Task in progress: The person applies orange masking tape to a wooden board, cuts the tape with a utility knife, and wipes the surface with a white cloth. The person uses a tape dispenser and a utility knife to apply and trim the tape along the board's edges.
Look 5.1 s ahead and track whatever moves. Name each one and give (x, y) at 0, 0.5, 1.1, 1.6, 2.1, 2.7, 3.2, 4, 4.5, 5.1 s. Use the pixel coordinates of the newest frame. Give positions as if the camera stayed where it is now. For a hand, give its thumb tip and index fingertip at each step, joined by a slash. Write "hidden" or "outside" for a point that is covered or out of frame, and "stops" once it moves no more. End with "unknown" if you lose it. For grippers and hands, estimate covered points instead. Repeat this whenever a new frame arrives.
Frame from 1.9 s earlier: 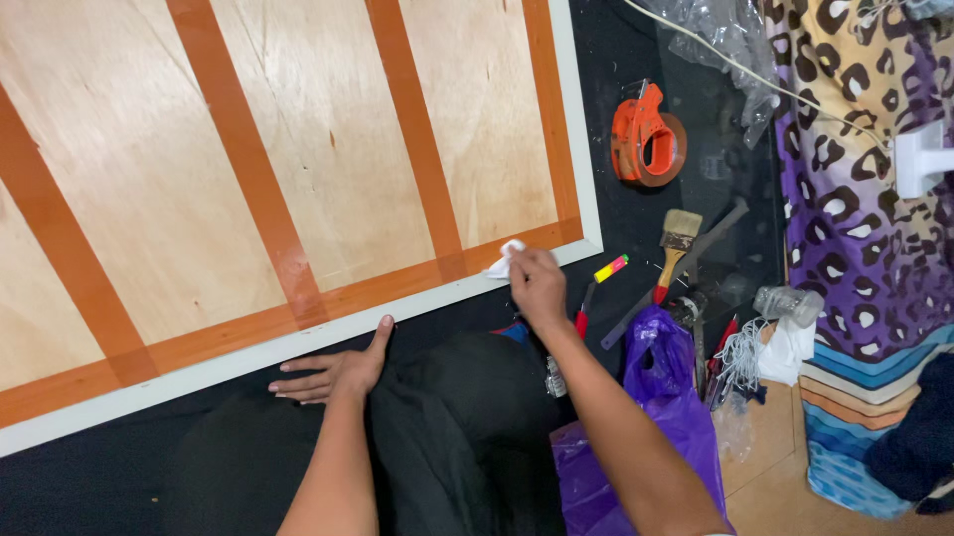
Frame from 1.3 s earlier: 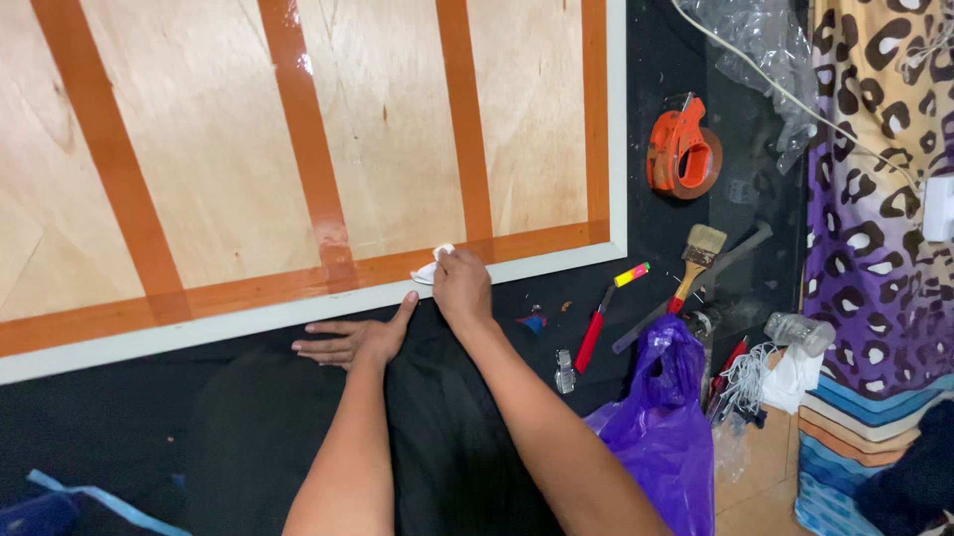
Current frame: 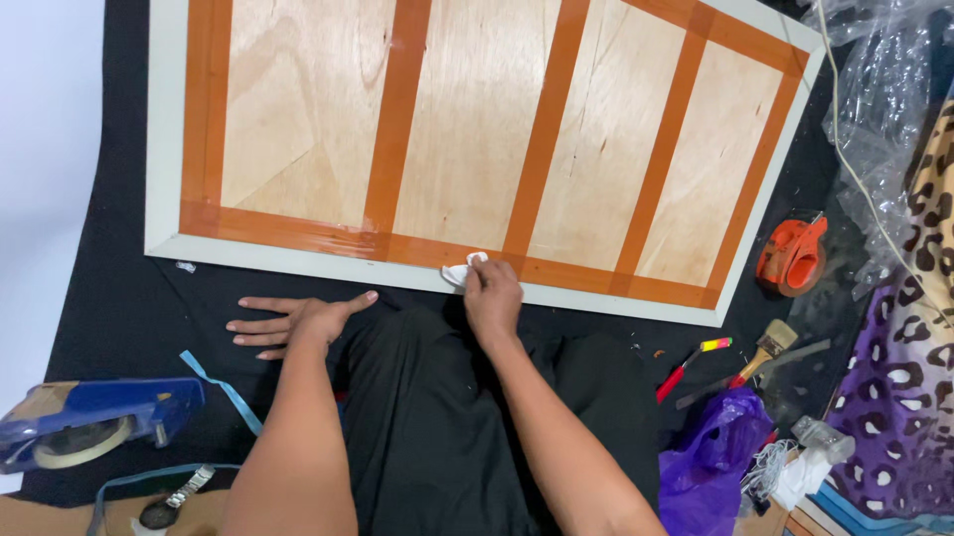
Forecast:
small white cloth: (462, 271) (434, 256) (345, 249) (253, 235) (213, 224) (234, 212) (244, 219) (375, 262) (488, 296) hidden
left hand: (370, 293)/(238, 303) (374, 290)/(241, 299) (367, 279)/(244, 296) (357, 268)/(244, 287) (361, 272)/(244, 284) (362, 273)/(252, 278) (358, 274)/(248, 277) (355, 273)/(234, 282) (363, 284)/(233, 294) (345, 303)/(227, 308)
right hand: (481, 270)/(484, 264) (443, 260)/(445, 252) (353, 244)/(350, 235) (264, 226)/(252, 216) (230, 216)/(208, 206) (209, 207)/(228, 203) (225, 211)/(238, 204) (358, 239)/(371, 239) (474, 270)/(488, 272) (593, 311)/(610, 315)

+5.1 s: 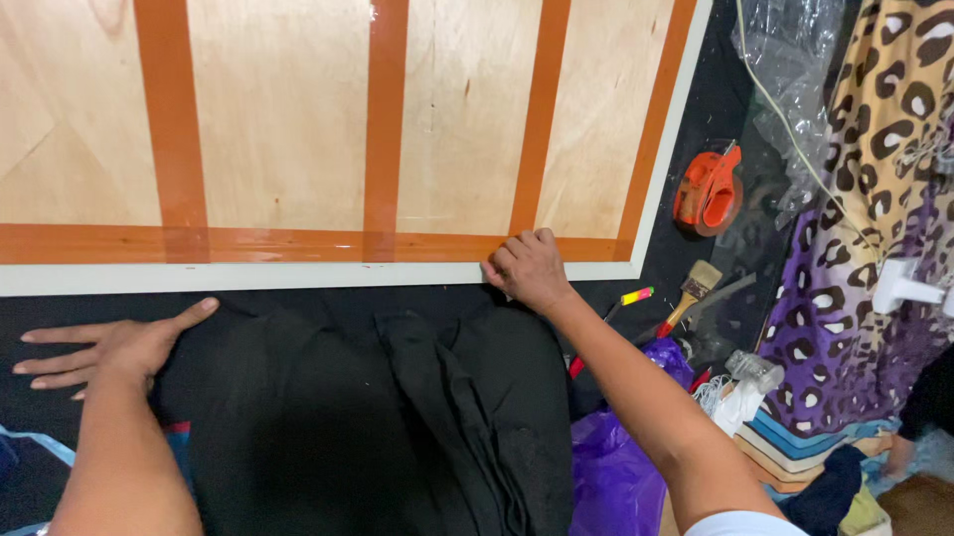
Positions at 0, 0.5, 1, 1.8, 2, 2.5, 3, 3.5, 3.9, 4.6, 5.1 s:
small white cloth: hidden hidden hidden (278, 248) (11, 262) outside outside outside outside outside outside
left hand: (202, 307)/(38, 343) (190, 326)/(123, 355) (184, 326)/(150, 341) outside outside outside outside outside outside outside outside
right hand: (485, 263)/(502, 264) (584, 262)/(602, 264) (639, 248)/(655, 261) (243, 187)/(258, 228) outside outside outside outside outside outside outside

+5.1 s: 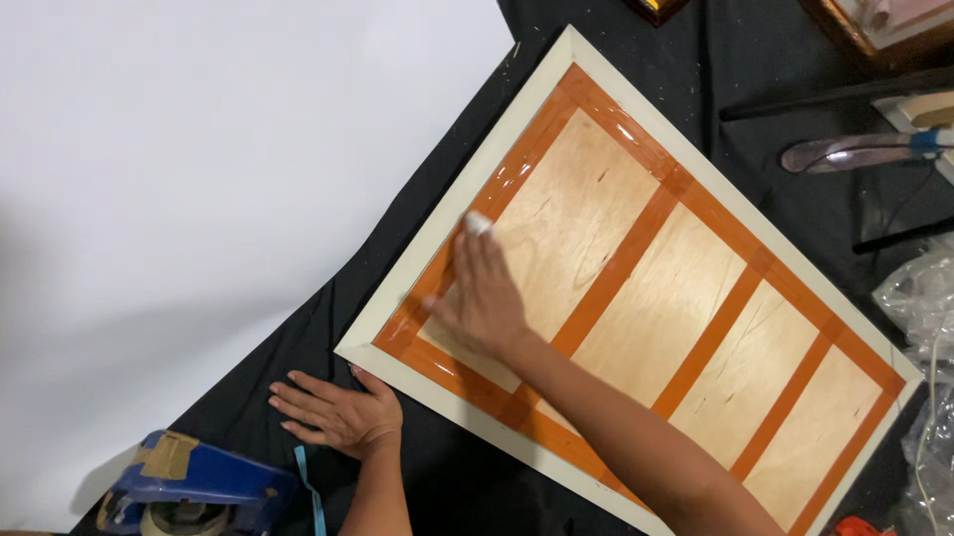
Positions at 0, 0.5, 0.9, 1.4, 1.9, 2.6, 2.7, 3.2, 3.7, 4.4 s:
small white cloth: (477, 225) (493, 209) (520, 164) (575, 86) (582, 90) (591, 93) (569, 123) (570, 116) (580, 94) (649, 177)
right hand: (426, 284)/(471, 223) (440, 263)/(486, 204) (531, 163)/(534, 128) (579, 85)/(584, 75) (582, 100)/(576, 98) (589, 106)/(586, 98) (579, 113)/(575, 102) (575, 107)/(572, 103) (566, 105)/(565, 95) (648, 175)/(652, 172)

